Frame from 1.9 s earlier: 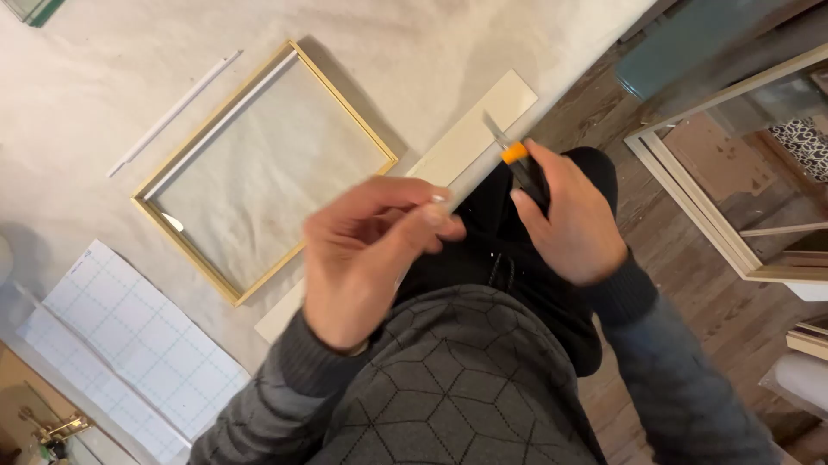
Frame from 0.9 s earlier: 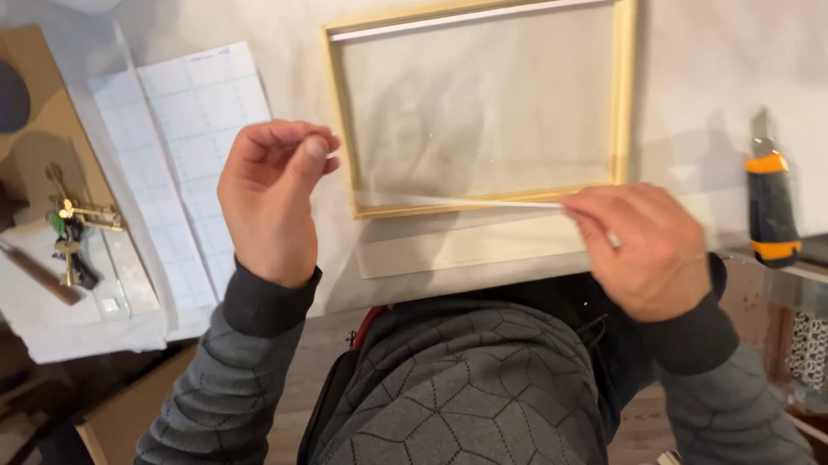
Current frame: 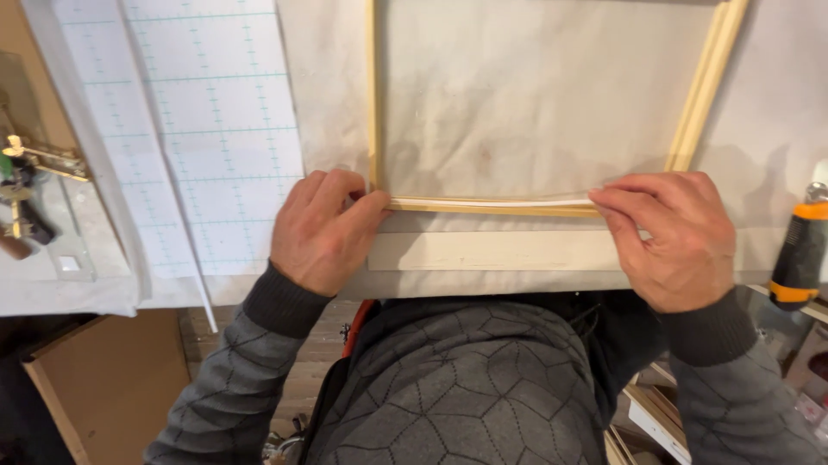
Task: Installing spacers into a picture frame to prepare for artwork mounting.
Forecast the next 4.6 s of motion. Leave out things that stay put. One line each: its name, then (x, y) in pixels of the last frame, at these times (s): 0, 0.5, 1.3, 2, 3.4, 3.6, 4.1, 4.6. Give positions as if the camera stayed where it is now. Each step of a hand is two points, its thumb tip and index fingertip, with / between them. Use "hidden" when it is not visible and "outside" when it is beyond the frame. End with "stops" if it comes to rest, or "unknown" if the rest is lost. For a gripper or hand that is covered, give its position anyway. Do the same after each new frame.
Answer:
black and orange utility knife: (802, 245) (802, 245) (802, 245) (802, 245) (619, 304) (613, 303) (603, 301) (600, 300)
long white spacer strip: (517, 203) (508, 204) (505, 204) (503, 204) (422, 297) (423, 299) (416, 302) (414, 304)
left hand: (385, 212)/(380, 204) (371, 214)/(371, 205) (370, 210)/(369, 202) (379, 214)/(366, 186) (527, 260)/(575, 239) stops
right hand: (612, 205)/(602, 190) (629, 226)/(652, 202) (648, 218)/(654, 209) (653, 211)/(653, 204) (603, 322)/(630, 287) (597, 320)/(622, 285) (584, 316)/(610, 282) (582, 315)/(606, 279)

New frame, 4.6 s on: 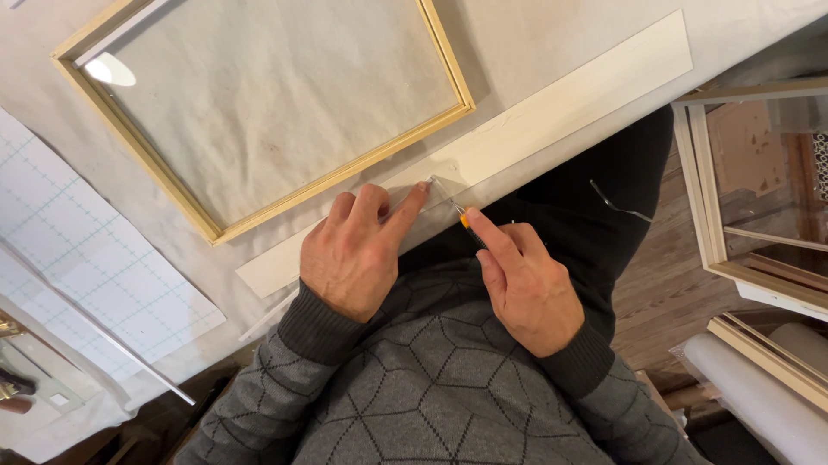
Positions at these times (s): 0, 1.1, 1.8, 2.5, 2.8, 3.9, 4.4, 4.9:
black and orange utility knife: (476, 232) (477, 231) (611, 82) (608, 77) (608, 79) (605, 66) (590, 82) (590, 82)
long white spacer strip: (274, 313) (273, 314) (305, 158) (302, 178) (303, 186) (345, 170) (341, 177) (337, 179)
left hand: (388, 227)/(424, 182) (389, 226)/(424, 179) (440, 98)/(440, 64) (398, 135)/(409, 106) (395, 141)/(411, 115) (303, 208)/(275, 193) (234, 242)/(210, 237) (216, 222)/(177, 206)
right hand: (481, 253)/(475, 208) (489, 263)/(477, 215) (619, 127)/(630, 88) (604, 111)/(626, 73) (596, 102)/(621, 63) (572, 94)/(594, 56) (473, 127)/(471, 115) (469, 99)/(476, 66)

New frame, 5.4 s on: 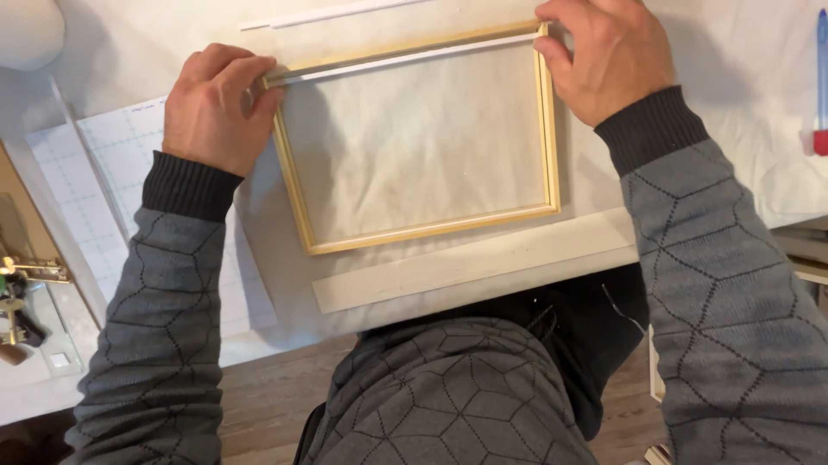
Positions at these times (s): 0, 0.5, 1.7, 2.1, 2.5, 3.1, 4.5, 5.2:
gold picture frame with glass: (414, 139) (414, 139) (414, 139) (414, 139) (412, 151) (375, 98) (379, 122) (379, 122)
long white spacer strip: (433, 226) (433, 226) (433, 226) (433, 226) (433, 226) (321, 158) (304, 144) (304, 144)
long white spacer strip: (409, 57) (409, 62) (402, 65) (402, 65) (402, 65) (464, 60) (472, 107) (472, 107)
short white spacer strip: (343, 9) (343, 9) (343, 9) (343, 9) (343, 9) (343, 9) (477, 178) (396, 211)
left hand: (269, 98)/(266, 72) (275, 84)/(274, 83) (273, 99)/(264, 78) (372, 254)/(361, 229) (357, 260)/(358, 241) (251, 103)/(258, 103) (322, 234)/(327, 220) (319, 226)/(327, 213)
right hand: (547, 47)/(551, 26) (544, 35)/(544, 37) (576, 13)/(594, 16) (587, 42)/(605, 19) (515, 52)/(521, 33) (525, 122)/(529, 114) (623, 183)/(624, 174) (522, 194)/(513, 186)

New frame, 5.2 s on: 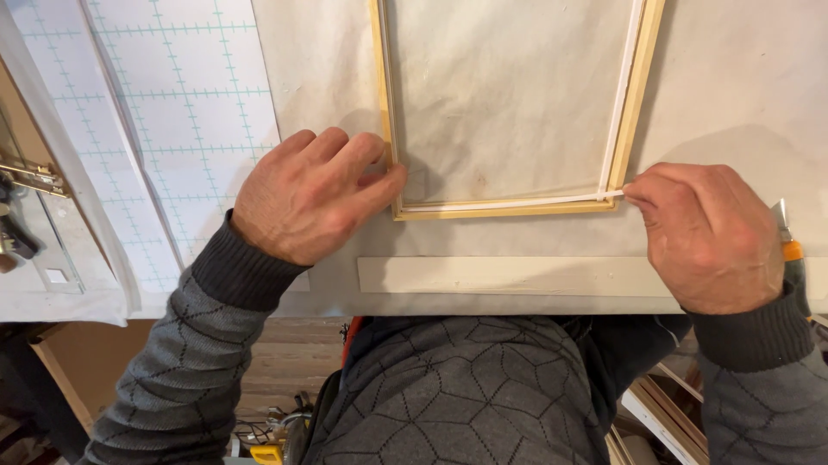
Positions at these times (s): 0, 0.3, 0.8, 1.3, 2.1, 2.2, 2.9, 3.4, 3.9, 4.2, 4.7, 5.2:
black and orange utility knife: (790, 256) (790, 256) (790, 256) (790, 256) (790, 256) (790, 256) (827, 275) (815, 446) outside (730, 418) outside outside
short white spacer strip: (515, 201) (542, 193) (489, 181) (514, 198) (498, 196) (478, 190) (624, 280) (642, 393) outside outside outside outside
left hand: (379, 179)/(390, 164) (385, 196)/(413, 164) (357, 193)/(380, 175) (380, 204)/(410, 185) (364, 186)/(389, 178) (351, 186)/(360, 171) (472, 273)/(486, 263) (488, 315)/(490, 309) (620, 404)/(622, 388) (630, 393)/(656, 379) (645, 403)/(656, 392) (659, 417)/(668, 405)
right hand: (640, 193)/(642, 185) (663, 180)/(685, 182) (596, 159)/(649, 130) (609, 149)/(649, 127) (608, 144)/(648, 126) (607, 142)/(648, 125) (768, 258)/outside (717, 365)/(713, 349) (707, 437)/(750, 389) (686, 373)/(683, 336) (699, 442)/(688, 441) (702, 442)/(696, 446)

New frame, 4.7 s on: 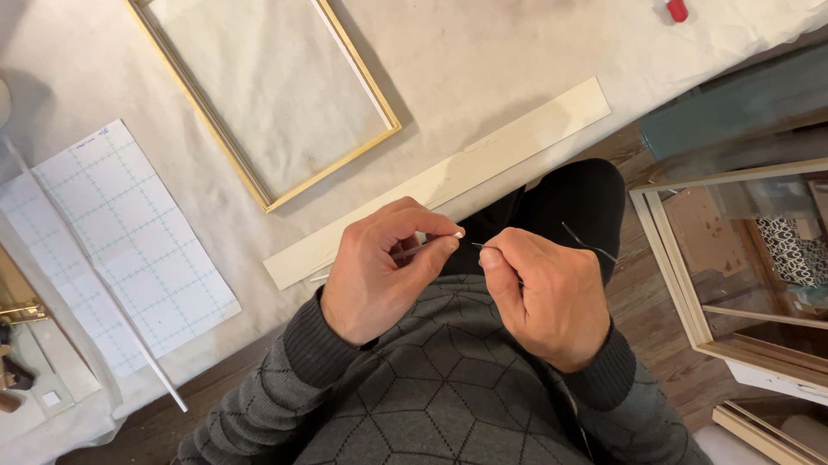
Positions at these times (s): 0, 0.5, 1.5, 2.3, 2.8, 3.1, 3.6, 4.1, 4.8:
black and orange utility knife: (498, 253) (488, 248) (523, 262) (659, 305) (600, 386) (638, 329) (514, 242) (498, 278) (491, 254)
short white spacer strip: (401, 254) (402, 255) (390, 254) (177, 170) (330, 225) (335, 227) (363, 238) (370, 236) (363, 232)
left hand: (446, 245)/(452, 234) (456, 248)/(459, 237) (462, 262)/(470, 228) (74, 150)/(77, 134) (404, 210)/(399, 196) (418, 222)/(411, 207) (445, 240)/(435, 231) (451, 247)/(452, 229) (458, 250)/(461, 234)
right hand: (487, 249)/(494, 259) (482, 246)/(495, 258) (482, 262)/(488, 245) (672, 247)/(669, 247) (593, 339)/(595, 352) (644, 271)/(644, 288) (471, 238)/(474, 221) (494, 252)/(481, 248) (482, 250)/(476, 242)

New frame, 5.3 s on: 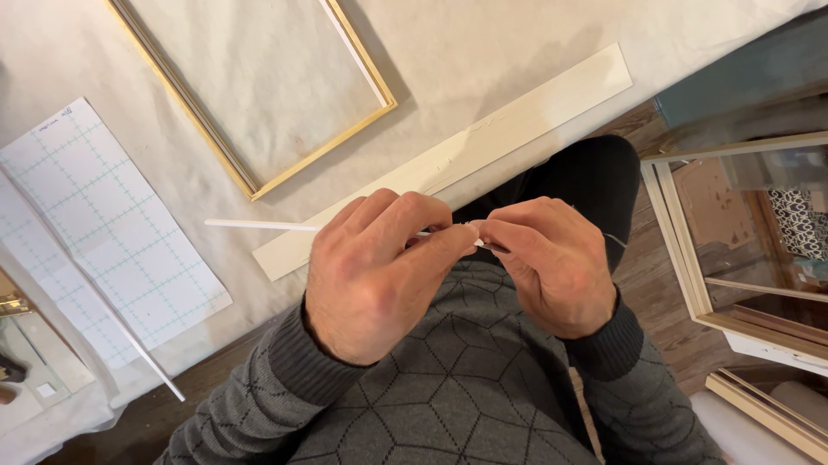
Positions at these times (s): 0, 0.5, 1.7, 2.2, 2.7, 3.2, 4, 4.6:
black and orange utility knife: (499, 249) (502, 255) (498, 242) (497, 244) (535, 294) (536, 254) (513, 251) (510, 251)
short white spacer strip: (344, 231) (375, 244) (394, 251) (390, 252) (394, 253) (465, 216) (460, 209) (460, 210)
left hand: (461, 251)/(472, 228) (471, 256)/(469, 238) (471, 252)/(466, 240) (469, 253)/(467, 241) (473, 250)/(465, 238) (464, 228)/(461, 217) (454, 224)/(454, 221) (452, 223)/(452, 223)
right hand: (490, 242)/(487, 225) (492, 253)/(489, 239) (497, 250)/(487, 272) (495, 252)/(486, 272) (552, 232)/(516, 241) (526, 260)/(543, 207) (526, 275)/(524, 212) (524, 274)/(522, 213)

